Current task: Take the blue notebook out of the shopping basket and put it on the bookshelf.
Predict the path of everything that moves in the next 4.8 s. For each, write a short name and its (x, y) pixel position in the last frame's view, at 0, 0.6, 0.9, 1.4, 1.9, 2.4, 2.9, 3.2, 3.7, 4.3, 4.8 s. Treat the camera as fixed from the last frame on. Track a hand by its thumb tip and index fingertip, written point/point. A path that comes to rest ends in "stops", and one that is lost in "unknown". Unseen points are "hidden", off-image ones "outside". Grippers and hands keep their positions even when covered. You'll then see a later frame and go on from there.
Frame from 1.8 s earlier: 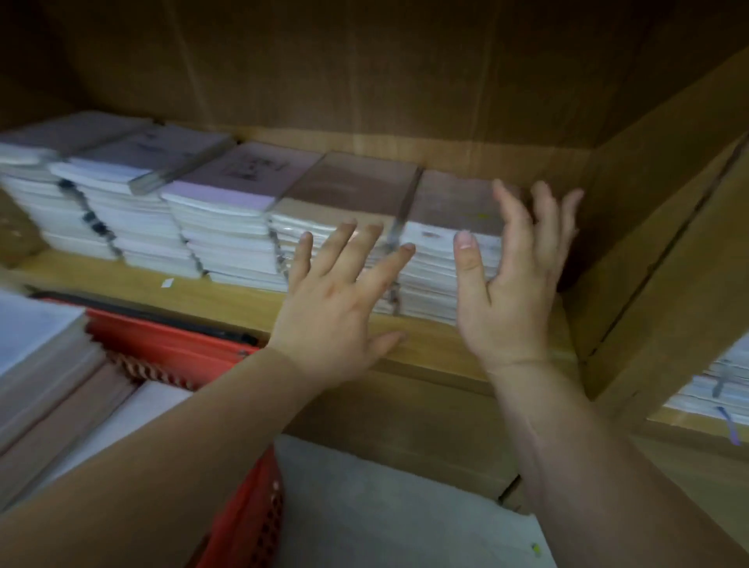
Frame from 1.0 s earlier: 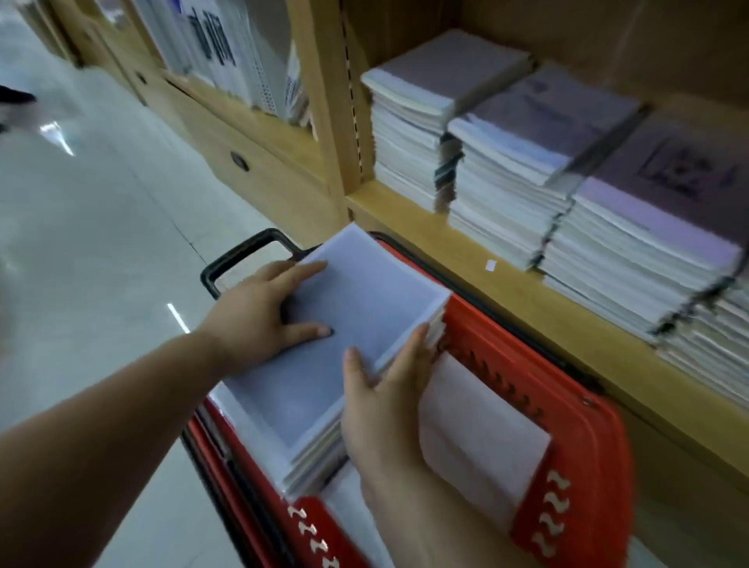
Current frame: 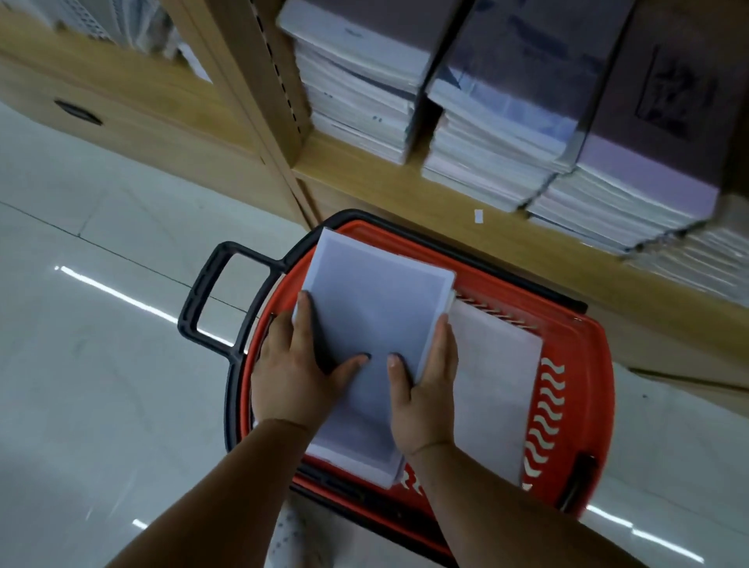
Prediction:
stack of gray-blue notebooks: (365, 349) (357, 355) (359, 365) (380, 385) (389, 384) (479, 456) hidden hidden hidden hidden hidden
left hand: (366, 353)/(299, 293) (343, 363)/(296, 283) (333, 368)/(312, 295) (347, 381)/(332, 303) (356, 385)/(334, 300) (413, 465)/(376, 293) unknown
right hand: (393, 352)/(448, 316) (398, 355)/(457, 323) (403, 377)/(452, 349) (419, 395)/(471, 363) (435, 394)/(482, 357) (557, 464)/(630, 389) unknown

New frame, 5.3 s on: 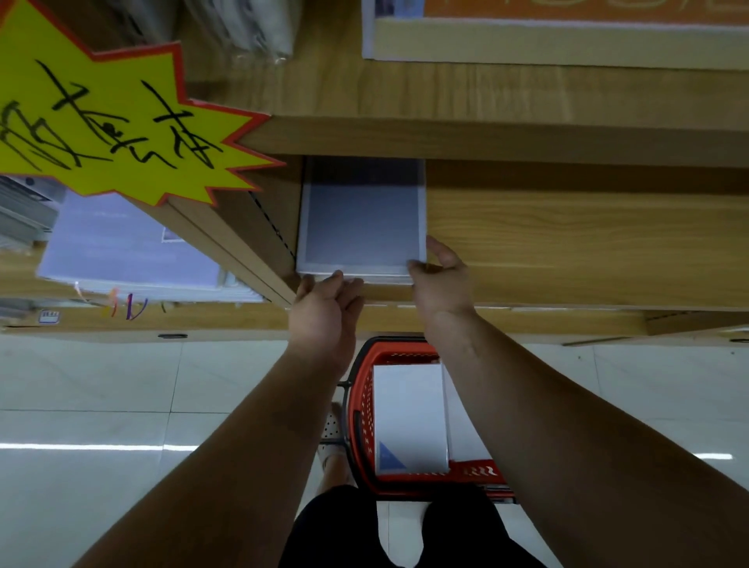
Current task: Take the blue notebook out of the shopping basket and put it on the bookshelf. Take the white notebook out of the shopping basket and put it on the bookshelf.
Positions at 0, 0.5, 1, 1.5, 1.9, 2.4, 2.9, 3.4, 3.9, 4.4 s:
stack of white notebooks with a blue triangle: (411, 418) (411, 418) (411, 418) (409, 417) (406, 416) (415, 419) (433, 425) (480, 445) (487, 375) (501, 282)
left hand: (341, 283)/(335, 278) (370, 331)/(375, 319) (410, 410)/(394, 385) (397, 412)/(381, 374) (397, 419)/(374, 382) (403, 418)/(391, 381) (418, 428)/(405, 375) (480, 468)/(456, 384) (506, 386)/(490, 294) (491, 287)/(480, 235)
right hand: (412, 261)/(426, 235) (468, 304)/(473, 284) (459, 411)/(463, 391) (427, 409)/(438, 386) (428, 421)/(444, 389) (430, 416)/(450, 387) (453, 424)/(468, 397) (534, 450)/(545, 395) (549, 391)/(554, 349) (580, 292)/(591, 250)

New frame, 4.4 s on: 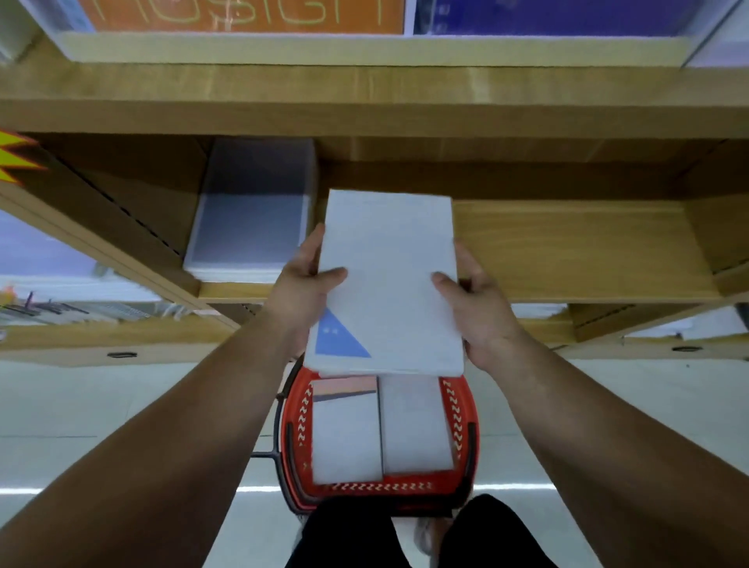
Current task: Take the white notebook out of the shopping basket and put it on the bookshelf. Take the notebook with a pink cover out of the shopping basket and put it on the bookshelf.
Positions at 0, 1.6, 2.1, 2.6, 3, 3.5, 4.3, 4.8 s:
stack of white notebooks with a blue triangle: (387, 281) (365, 220) stops
stack of white notebooks with a pink band: (346, 430) (346, 430) (346, 430) (346, 430) (346, 430) (337, 424) (334, 427) (320, 433)
right hand: (430, 281)/(444, 243) (412, 273)/(413, 240) (415, 298)/(435, 275) (379, 414)/(385, 399) (357, 430)/(370, 408) (357, 440)/(370, 407) (358, 426)/(373, 400) (346, 424)/(357, 403)

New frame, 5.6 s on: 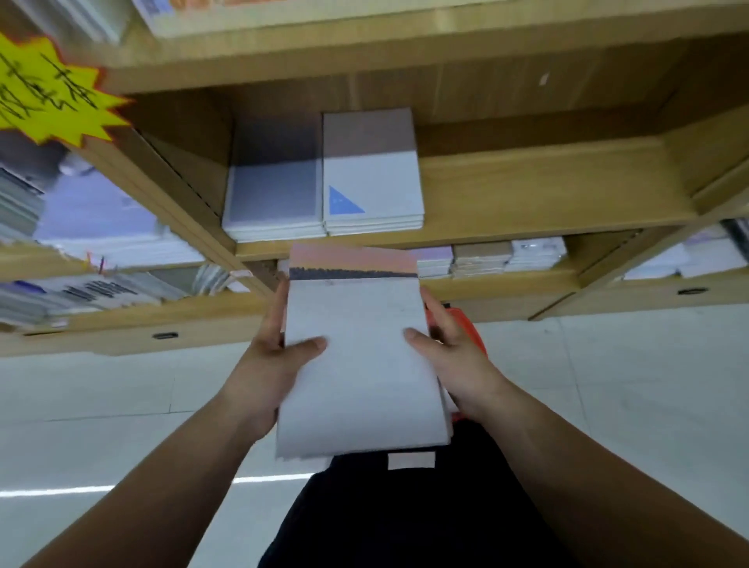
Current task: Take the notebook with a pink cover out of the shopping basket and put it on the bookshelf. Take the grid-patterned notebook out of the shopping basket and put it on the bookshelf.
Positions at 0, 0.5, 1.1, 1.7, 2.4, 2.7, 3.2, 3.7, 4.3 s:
stack of white notebooks with a pink band: (358, 349) (551, 252) (507, 219) (490, 182) (478, 160) (476, 156) (469, 156) (470, 163) (470, 163)
left hand: (326, 343)/(306, 274) (485, 274)/(463, 222) (472, 259)/(443, 228) (455, 230)/(432, 204) (449, 225)/(417, 215) (460, 229)/(425, 225) (435, 224)/(430, 175) (445, 245)/(429, 206) (400, 375)/(382, 352)
right hand: (406, 335)/(414, 290) (565, 256)/(567, 213) (526, 224)/(531, 199) (524, 203)/(532, 175) (519, 202)/(527, 171) (516, 191)/(525, 166) (489, 220)/(497, 165) (487, 241)/(524, 187) (435, 372)/(441, 353)

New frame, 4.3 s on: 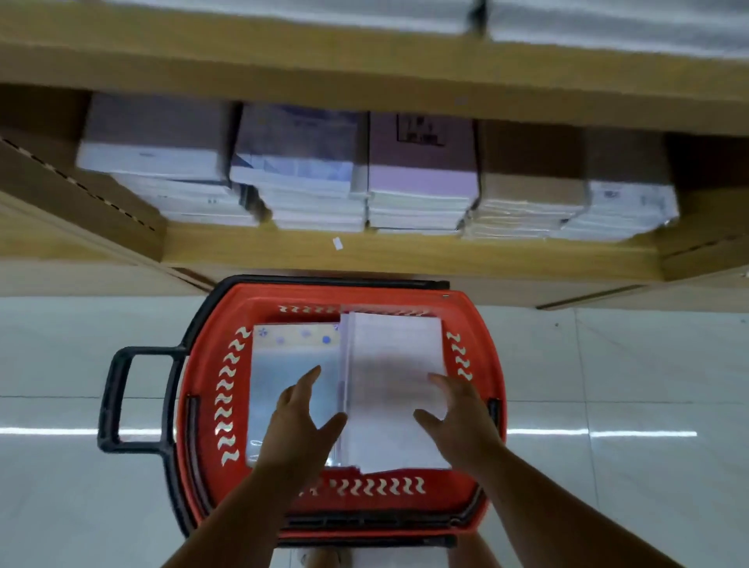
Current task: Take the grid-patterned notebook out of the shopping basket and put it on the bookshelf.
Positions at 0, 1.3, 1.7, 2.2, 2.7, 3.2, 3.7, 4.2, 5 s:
stack of grid-patterned notebooks: (396, 391) (401, 392) (399, 408) (411, 471) hidden outside outside outside outside
left hand: (347, 416)/(318, 362) (378, 413)/(349, 372) (368, 424)/(347, 371) (331, 536)/(297, 384) unknown
right hand: (411, 411)/(426, 372) (428, 402)/(445, 358) (429, 410)/(451, 370) (481, 501)/(533, 392) unknown

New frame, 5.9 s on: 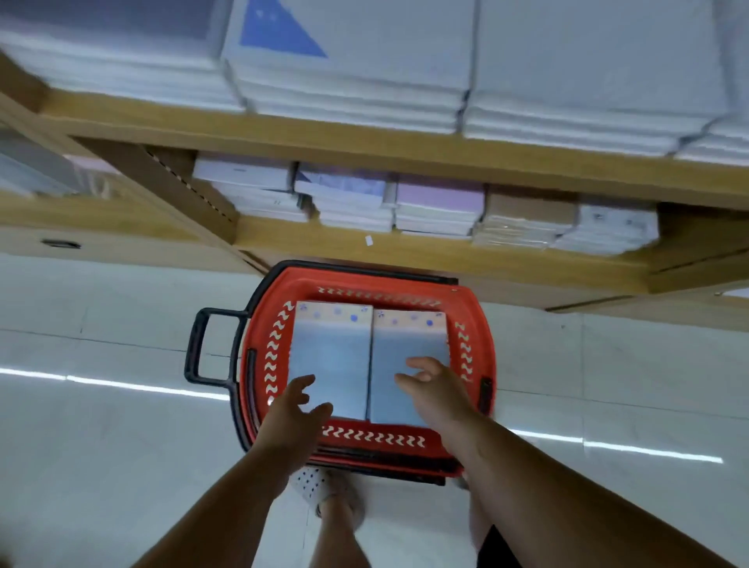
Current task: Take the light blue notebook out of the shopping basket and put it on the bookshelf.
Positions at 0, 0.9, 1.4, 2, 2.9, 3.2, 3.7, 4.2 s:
light blue beach-print notebooks: (330, 358) (330, 358) (330, 358) (330, 358) (330, 358) (330, 358) (314, 354) (315, 357)
light blue beach-print notebooks: (408, 365) (408, 365) (408, 365) (416, 369) (339, 352) stops
left hand: (329, 402)/(316, 375) (326, 383)/(307, 346) (383, 395)/(380, 373) (388, 392)/(382, 366) (310, 377)/(300, 344) (312, 355)/(294, 319) (314, 353)/(290, 317) (313, 367)/(296, 318)
right hand: (394, 371)/(402, 358) (364, 374)/(374, 339) (401, 389)/(419, 345) (445, 375)/(442, 347) (354, 371)/(375, 335) (351, 360)/(380, 325) (348, 363)/(377, 328) (338, 363)/(372, 327)

